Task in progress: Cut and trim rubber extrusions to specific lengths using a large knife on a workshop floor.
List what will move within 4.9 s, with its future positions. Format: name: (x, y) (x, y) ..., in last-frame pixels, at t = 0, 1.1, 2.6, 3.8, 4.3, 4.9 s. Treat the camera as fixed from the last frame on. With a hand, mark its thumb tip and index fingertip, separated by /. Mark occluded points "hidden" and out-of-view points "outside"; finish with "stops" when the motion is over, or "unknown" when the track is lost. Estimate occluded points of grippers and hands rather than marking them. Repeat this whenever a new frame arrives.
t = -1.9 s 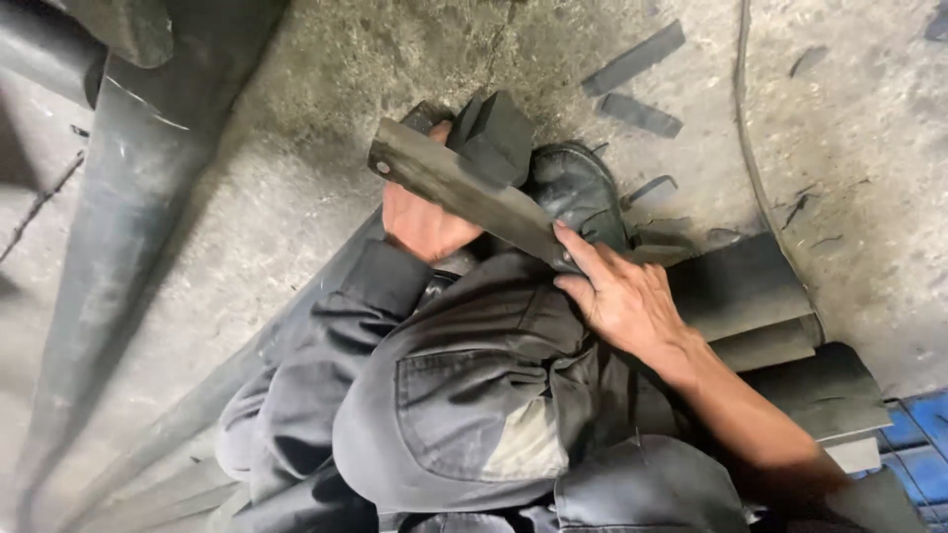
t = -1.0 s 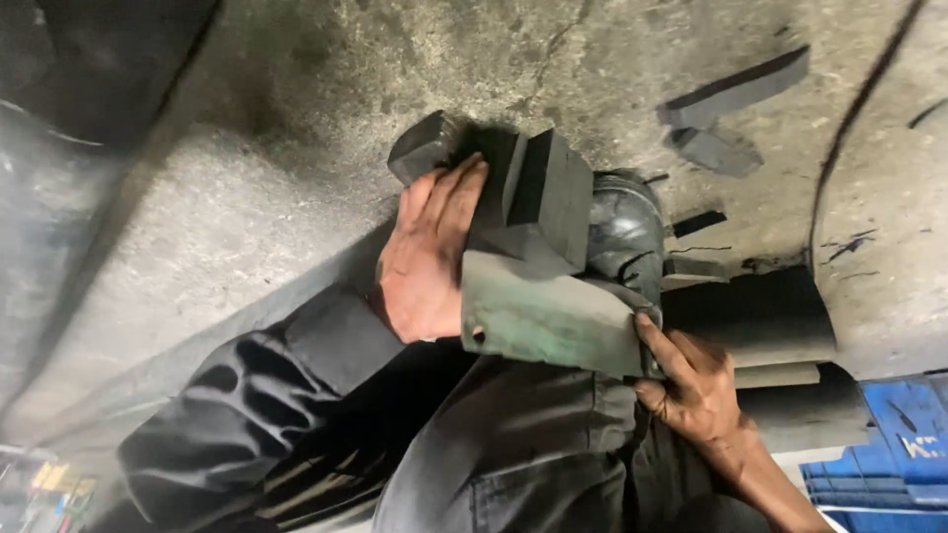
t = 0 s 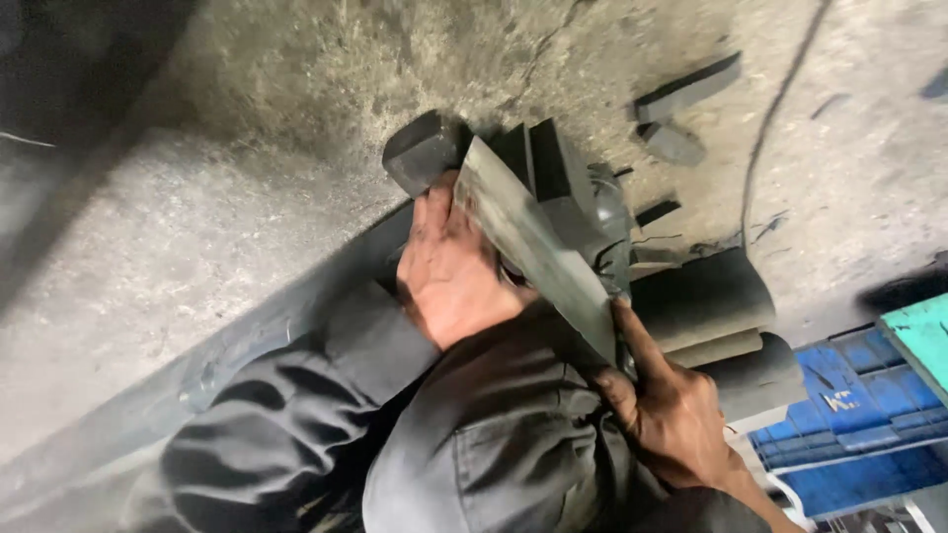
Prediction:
large steel cleaver: (542, 259) (491, 209) (553, 289) (505, 245) (515, 418) (638, 197)
long black rubber extrusion with notched end: (281, 318) (290, 279) (331, 392) (317, 338) (300, 424) (434, 372)
left hand: (473, 224)/(479, 167) (475, 291)/(476, 239) (517, 288)/(490, 192) (525, 297)/(523, 220) (520, 300)/(465, 218) (607, 277)/(527, 178)
right hand: (602, 379)/(632, 305) (567, 370)/(587, 299) (639, 381)/(648, 327) (583, 336)/(610, 267) (650, 486)/(640, 415) (670, 286)/(696, 214)

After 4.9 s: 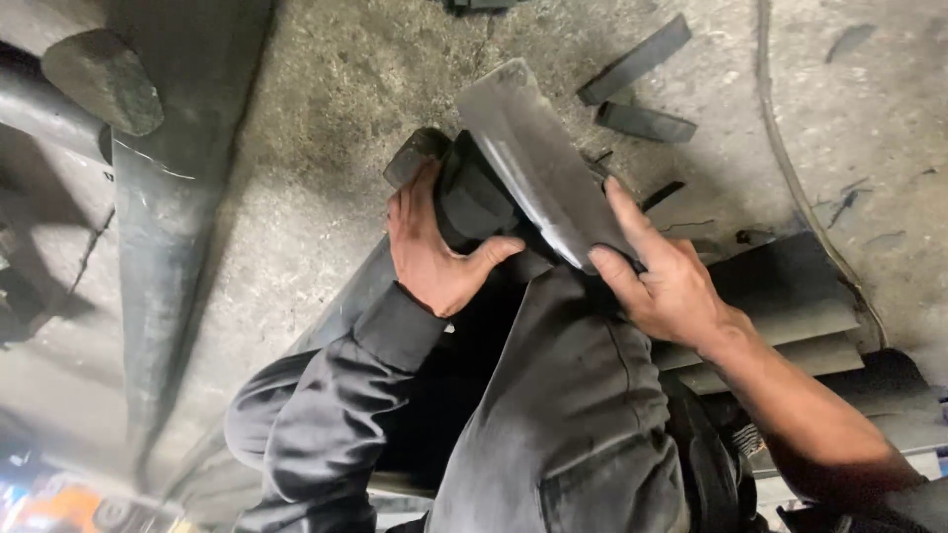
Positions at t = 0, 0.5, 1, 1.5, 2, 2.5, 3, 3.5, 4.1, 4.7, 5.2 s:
large steel cleaver: (548, 170) (518, 191) (526, 193) (527, 137) (511, 163) (567, 164) (464, 121) (552, 170) (448, 127) (477, 163) (464, 156)
long black rubber extrusion with notched end: (344, 311) (355, 273) (332, 261) (309, 240) (306, 310) (316, 245) (312, 270) (310, 258) (306, 289) (314, 322) (307, 320)
left hand: (520, 247)/(437, 162) (524, 222)/(436, 158) (521, 213)/(427, 159) (490, 187)/(403, 158) (494, 200)/(410, 174) (471, 175)/(395, 161) (480, 183)/(395, 166) (481, 179)/(398, 157) (485, 183)/(398, 159) (471, 200)/(406, 166) (472, 250)/(397, 180)
right hand: (599, 258)/(614, 182) (591, 259)/(588, 189) (590, 275)/(601, 185) (559, 237)/(579, 133) (563, 256)/(564, 155) (576, 264)/(589, 168) (524, 198)/(518, 83) (575, 265)/(596, 171) (508, 220)/(498, 112) (524, 242)/(528, 140) (508, 235)/(512, 126)

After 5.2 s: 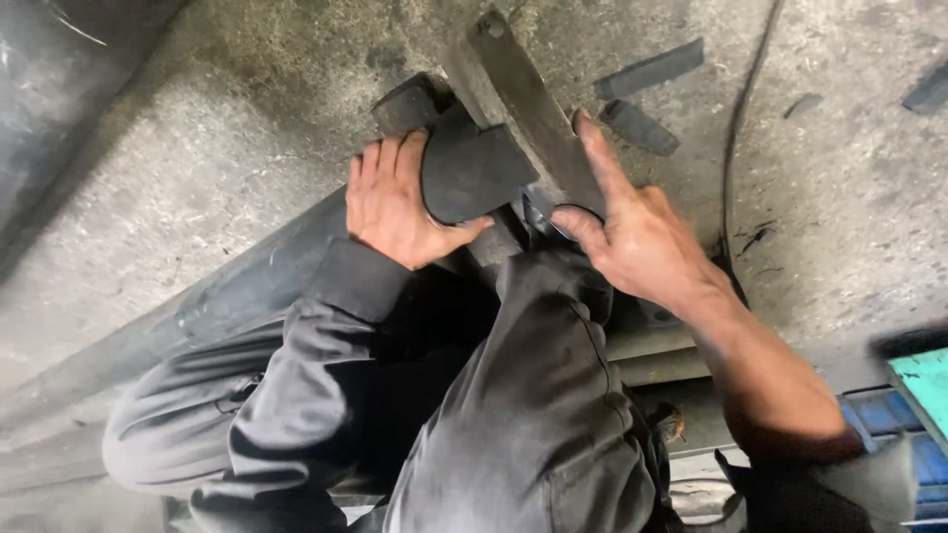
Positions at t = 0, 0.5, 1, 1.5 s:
large steel cleaver: (526, 121) (502, 127) (636, 145) (634, 135)
long black rubber extrusion with notched end: (274, 271) (261, 314) (231, 297) (223, 257)
left hand: (480, 226)/(417, 131) (493, 203)/(441, 120) (485, 217)/(471, 113) (480, 210)/(477, 135)
right hand: (550, 213)/(585, 103) (542, 250)/(581, 150) (619, 231)/(706, 144) (612, 219)/(674, 150)

